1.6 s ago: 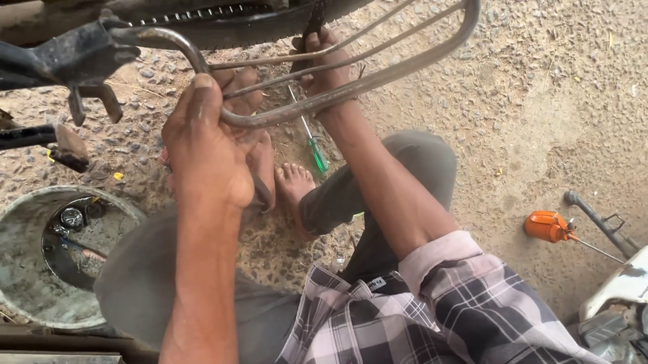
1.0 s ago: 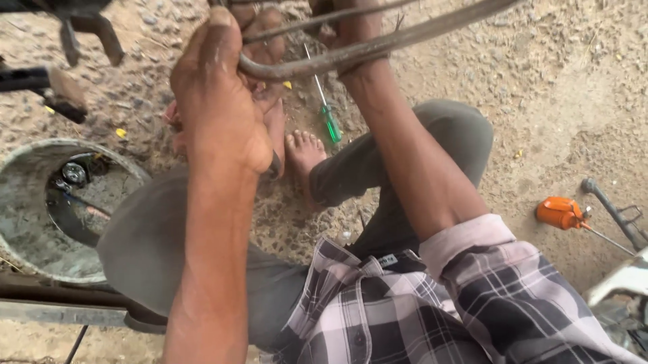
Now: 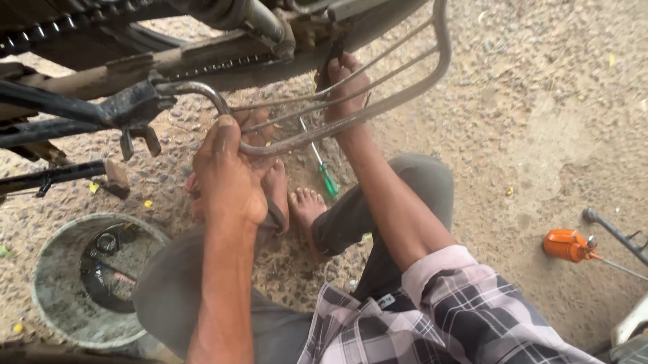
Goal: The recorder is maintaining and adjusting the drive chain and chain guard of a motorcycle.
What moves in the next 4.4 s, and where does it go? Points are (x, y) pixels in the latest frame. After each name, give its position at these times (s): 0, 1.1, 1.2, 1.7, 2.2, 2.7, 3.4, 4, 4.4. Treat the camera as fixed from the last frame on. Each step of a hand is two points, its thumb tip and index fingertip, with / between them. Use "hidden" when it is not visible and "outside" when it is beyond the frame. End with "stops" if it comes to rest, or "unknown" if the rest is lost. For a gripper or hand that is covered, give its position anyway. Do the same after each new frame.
flat dark metal strip: (330, 61) (333, 55) (334, 50) (351, 38) (354, 24) (349, 27) (348, 18) (355, 12) outside
left hand: (227, 123)/(246, 113) (228, 125)/(246, 115) (228, 126)/(244, 115) (225, 122)/(242, 114) (226, 121)/(246, 115) (210, 123)/(243, 124) (208, 128)/(240, 129) (204, 124)/(234, 129) (207, 121)/(237, 130)
right hand: (334, 58)/(326, 56) (333, 61)/(327, 64) (336, 60)/(329, 60) (352, 53)/(345, 51) (361, 39)/(353, 34) (355, 48)/(348, 46) (348, 48)/(347, 45) (360, 37)/(361, 30) (363, 26)/(358, 20)

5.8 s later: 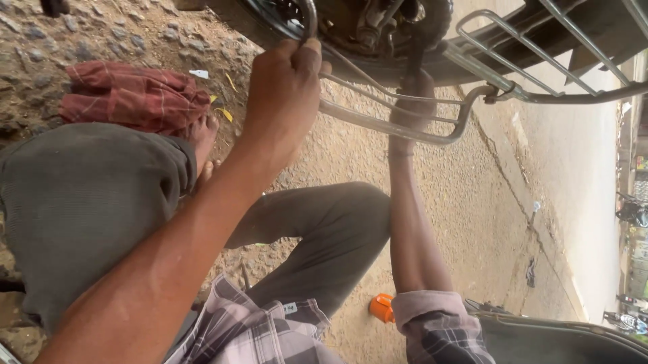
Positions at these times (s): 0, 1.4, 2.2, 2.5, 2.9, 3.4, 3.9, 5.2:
flat dark metal strip: (415, 58) (418, 42) (413, 36) hidden hidden hidden hidden (384, 48)
left hand: (311, 41)/(328, 68) (307, 55)/(316, 73) (309, 50)/(321, 80) (325, 53)/(338, 74) (89, 32)/(116, 36) (240, 75)/(231, 54) (300, 41)/(284, 87) (297, 24)/(288, 77)
right hand: (412, 75)/(410, 63) (412, 63)/(411, 49) (413, 53)/(410, 37) (426, 48)/(420, 42) outside (393, 63)/(392, 59) (385, 23)/(378, 6) (381, 75)/(383, 66)

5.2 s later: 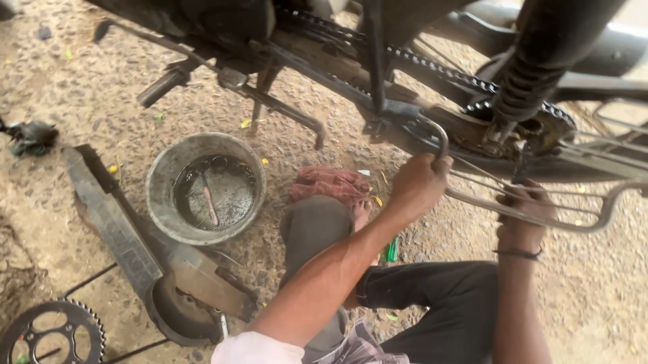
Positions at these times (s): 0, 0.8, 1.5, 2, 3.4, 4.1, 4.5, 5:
flat dark metal strip: (522, 167) (426, 199) (387, 170) (406, 170) (360, 121) (393, 141) (413, 153) (403, 154)
left hand: (447, 159)/(439, 185) (419, 211)/(409, 205) (384, 189)/(385, 193) (394, 172)/(374, 162) (351, 86)/(348, 93) (358, 84)/(348, 84) (346, 81)/(342, 89) (345, 81)/(335, 84)
right hand: (520, 186)/(524, 179) (422, 211)/(424, 206) (401, 196)/(393, 183) (400, 196)/(396, 183) (370, 139)/(369, 136) (403, 155)/(401, 146) (413, 169)/(413, 158) (394, 165)/(408, 148)

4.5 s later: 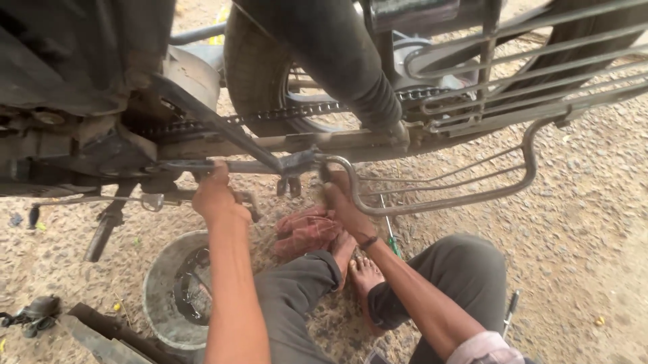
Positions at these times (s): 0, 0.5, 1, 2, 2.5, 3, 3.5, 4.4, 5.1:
flat dark metal strip: (324, 174) (311, 183) (308, 176) (192, 163) (229, 150) (267, 143) (258, 151) (239, 147) (243, 140)
left hand: (220, 159)/(222, 166) (219, 159)/(217, 163) (218, 155)/(218, 158) (188, 189)/(188, 176) (225, 169)/(225, 170) (241, 164)/(238, 167) (234, 166)/(230, 165) (225, 170)/(226, 159) (224, 161)/(222, 154)
right hand: (331, 188)/(329, 177) (309, 197)/(311, 175) (318, 202)/(312, 195) (275, 228)/(264, 217) (314, 255)/(302, 243) (314, 258)/(315, 251) (315, 256)/(319, 248) (321, 254)/(324, 240) (319, 255)/(323, 235)

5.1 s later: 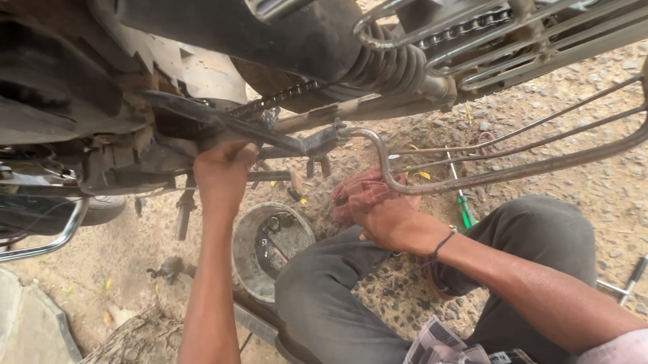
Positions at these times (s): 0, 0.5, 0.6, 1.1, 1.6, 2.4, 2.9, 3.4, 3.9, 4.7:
flat dark metal strip: (267, 122) (282, 122) (274, 126) (269, 188) (246, 195) (325, 185) (299, 156) (287, 149) hidden hidden
left hand: (251, 148)/(249, 141) (261, 150)/(258, 149) (257, 157)/(250, 154) (272, 212)/(271, 205) (262, 210)/(264, 208) (252, 161)/(249, 161) (211, 138)/(217, 138) (217, 139)/(222, 137) stops
right hand: (364, 234)/(367, 212) (370, 241)/(375, 224) (369, 240)/(374, 224) (375, 234)/(373, 225) (348, 229)/(328, 213) (350, 203)/(342, 194) (327, 167)/(322, 162) (311, 155)/(305, 151) (313, 141)/(316, 147) (327, 153)/(332, 151)

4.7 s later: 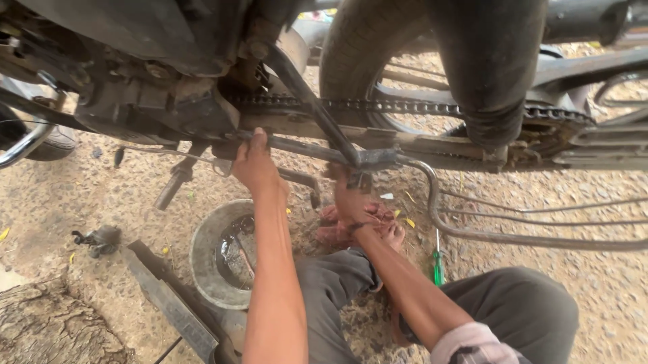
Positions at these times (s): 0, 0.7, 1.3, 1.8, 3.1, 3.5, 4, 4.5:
flat dark metal strip: hidden (322, 143) (346, 139) hidden (385, 146) (319, 160) (324, 159) (358, 175)
left hand: (260, 133)/(259, 131) (259, 130)/(255, 131) (258, 131)/(256, 129) (258, 134)/(256, 131) (245, 129)/(245, 126) (241, 130)/(235, 130) (251, 128)/(251, 126) (252, 127)/(251, 127)
right hand: (342, 176)/(346, 175) (332, 174)/(329, 170) (337, 177)/(333, 177) (346, 181)/(342, 184) (379, 178)/(375, 171) (328, 173)/(330, 167) (326, 169)/(327, 173) (349, 180)/(348, 173)

